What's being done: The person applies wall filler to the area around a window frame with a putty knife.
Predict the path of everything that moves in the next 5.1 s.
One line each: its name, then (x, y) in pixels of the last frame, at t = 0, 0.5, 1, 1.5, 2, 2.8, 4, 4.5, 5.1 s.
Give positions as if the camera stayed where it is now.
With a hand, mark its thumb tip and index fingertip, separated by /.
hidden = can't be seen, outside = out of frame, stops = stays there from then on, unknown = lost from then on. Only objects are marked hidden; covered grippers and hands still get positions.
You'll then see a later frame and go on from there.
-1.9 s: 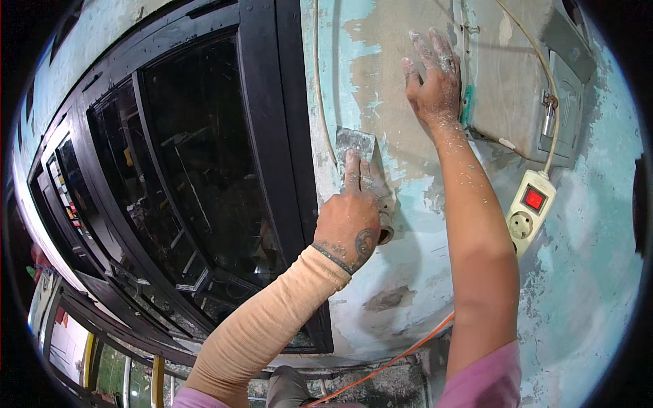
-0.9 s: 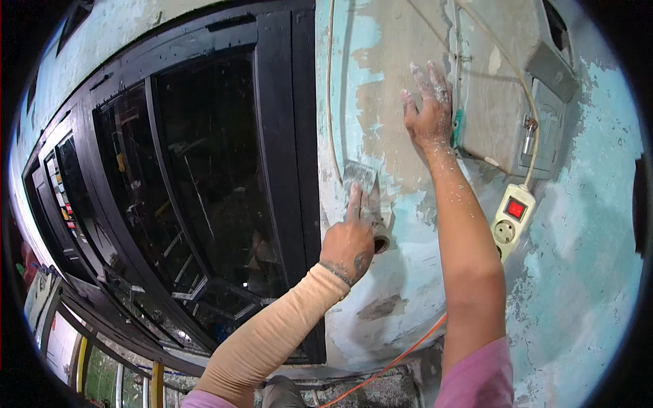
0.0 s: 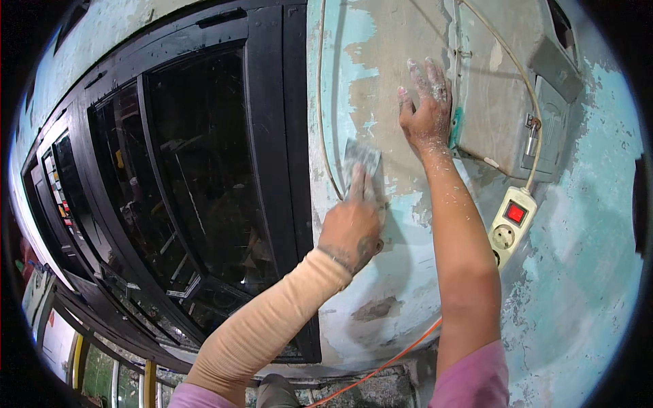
putty knife with blue-gray handle: (360, 166) (357, 177) (362, 175) (362, 169) (365, 182) (373, 176) (366, 172) (371, 169) (367, 115)
left hand: (364, 231)/(365, 200) (361, 231)/(357, 221) (369, 229)/(367, 188) (367, 221)/(370, 172) (360, 181)/(359, 193) (369, 182)/(365, 187) (364, 167)/(357, 182) (365, 174)/(356, 182) (355, 130)/(354, 130)
right hand: (403, 92)/(412, 64) (403, 94)/(411, 66) (413, 99)/(423, 75) (373, 158)/(371, 177) (372, 165)/(372, 180) (377, 165)/(377, 182) (375, 164)/(380, 177) (376, 164)/(379, 177) (371, 114)/(374, 128)

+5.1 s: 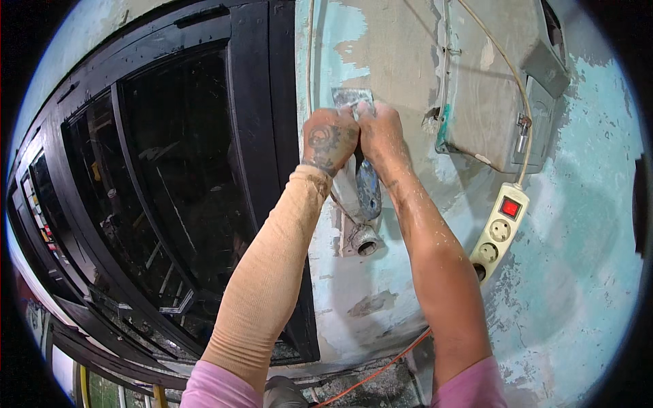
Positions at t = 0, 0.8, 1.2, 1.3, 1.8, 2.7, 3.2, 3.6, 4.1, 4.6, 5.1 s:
putty knife with blue-gray handle: (355, 112) (358, 158) (351, 169) (358, 160) (361, 160) (353, 124) (348, 119) (355, 117) (359, 83) (362, 108) (389, 51)
left hand: (344, 129)/(342, 128) (349, 153)/(345, 175) (347, 162)/(339, 172) (350, 153)/(342, 172) (351, 147)/(340, 166) (345, 129)/(334, 138) (329, 133)/(330, 128) (333, 119)/(332, 114) (344, 86)/(343, 80) (339, 103)/(341, 89) (369, 18)/(365, 26)
right hand: (361, 112)/(363, 125) (365, 155)/(366, 169) (361, 160)/(362, 171) (364, 155)/(365, 166) (369, 148)/(371, 156) (362, 117)/(362, 128) (362, 117)/(362, 121) (356, 106)/(354, 110) (357, 74)/(363, 78) (365, 79)/(363, 91) (388, 13)/(389, 29)

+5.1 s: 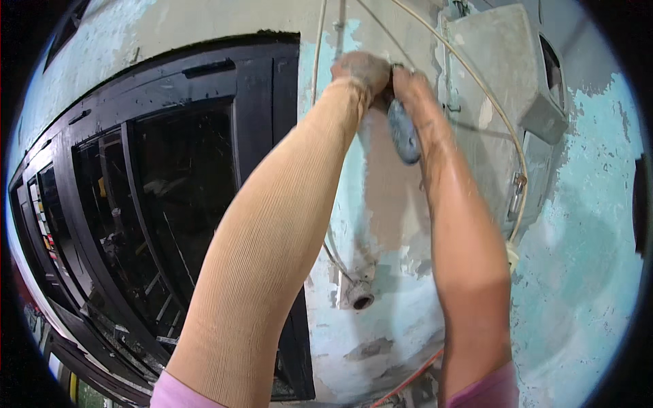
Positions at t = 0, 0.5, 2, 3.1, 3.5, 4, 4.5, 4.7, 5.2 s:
putty knife with blue-gray handle: (396, 107) (372, 213) (370, 258) (378, 225) (378, 223) (376, 229) (376, 234) (379, 231) (352, 229)
left hand: (378, 73)/(374, 81) (366, 199)/(357, 218) (358, 244)/(353, 264) (142, 404)/(136, 404) outside/(154, 404) outside/(157, 404) (158, 392)/(135, 391) (207, 395)/(186, 373) (356, 264)/(338, 223)
right hand: (396, 68)/(397, 83) (379, 212)/(380, 215) (359, 298)/(368, 276) (370, 245)/(380, 225) (366, 238)/(381, 228) (369, 241)/(379, 228) (372, 253)/(381, 228) (373, 253)/(382, 226) (352, 229)/(364, 202)

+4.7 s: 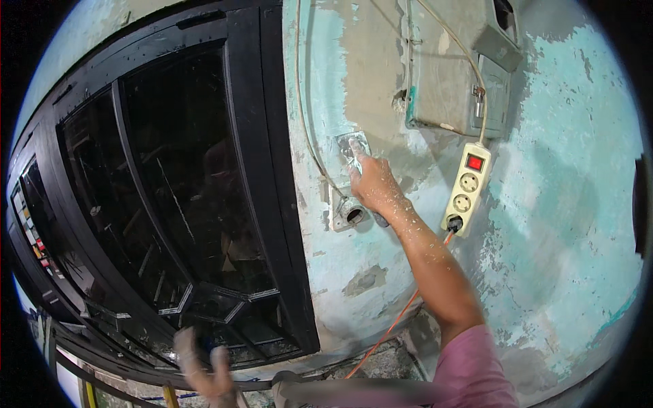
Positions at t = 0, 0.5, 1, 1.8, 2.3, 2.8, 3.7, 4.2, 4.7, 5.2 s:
putty knife with blue-gray handle: (354, 152) (330, 148) (298, 26) (295, 18) (313, 7) (316, 9) (312, 0) outside outside (322, 2)
left hand: (216, 352)/(191, 332) (339, 179)/(316, 146) (284, 59)/(300, 27) (272, 44)/(285, 27) (296, 25)/(297, 26) (302, 30)/(301, 32) (290, 17)/(289, 15) (311, 9)/(308, 12) (305, 11)/(308, 10) (293, 16)/(309, 9)
right hand: (352, 172)/(356, 148) (331, 146)/(338, 126) (345, 70)/(355, 40) (346, 69)/(356, 43) (348, 64)/(357, 39) (375, 70)/(381, 50) (356, 72)/(361, 50) (355, 71)/(364, 48) (372, 82)/(377, 60) (368, 80)/(377, 59)

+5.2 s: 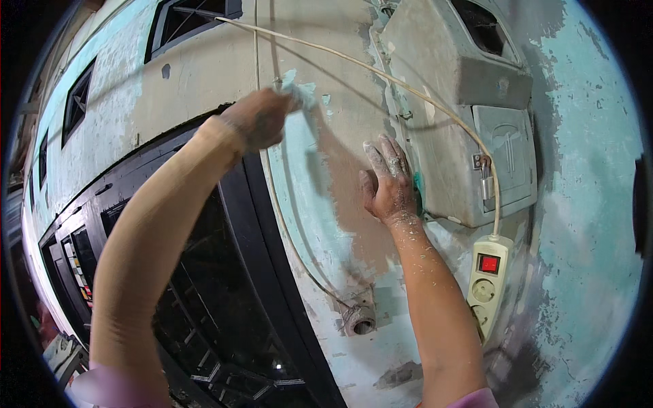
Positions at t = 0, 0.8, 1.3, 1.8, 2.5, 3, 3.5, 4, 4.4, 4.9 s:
putty knife with blue-gray handle: (295, 99) (282, 118) (297, 111) (291, 150) (308, 146) (320, 146) (305, 180) (316, 177) (310, 210) (331, 186)
left hand: (268, 125)/(288, 110) (259, 141)/(264, 137) (275, 135)/(278, 133) (285, 180)/(290, 158) (298, 178)/(309, 150) (315, 173)/(315, 165) (297, 212)/(295, 208) (318, 210)/(316, 188) (304, 244)/(302, 231) (331, 224)/(329, 218)

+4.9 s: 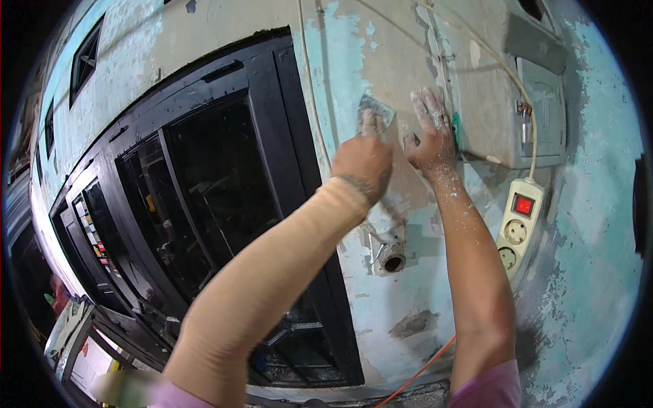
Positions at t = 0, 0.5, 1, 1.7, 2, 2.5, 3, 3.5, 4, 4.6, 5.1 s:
putty knife with blue-gray handle: (374, 118) (364, 183) (370, 179) (333, 154) (183, 138) (137, 108) (138, 104) (135, 110) (141, 109) (145, 108) (151, 83)
left hand: (373, 156)/(370, 150) (359, 220)/(363, 187) (377, 219)/(369, 210) (322, 204)/(334, 153) (187, 185)/(183, 137) (138, 145)/(136, 107) (128, 138)/(139, 107) (121, 141)/(135, 111) (137, 140)/(143, 108) (141, 139)/(148, 110) (146, 115)/(153, 84)
right hand: (410, 127)/(416, 96) (422, 127)/(417, 100) (422, 127)/(420, 103) (432, 136)/(432, 109) (350, 80)/(345, 51) (368, 39)/(371, 18) (361, 46)/(371, 23) (360, 50)/(376, 30) (361, 46)/(376, 30) (211, 18)/(204, 1) (211, 20)/(207, 2)

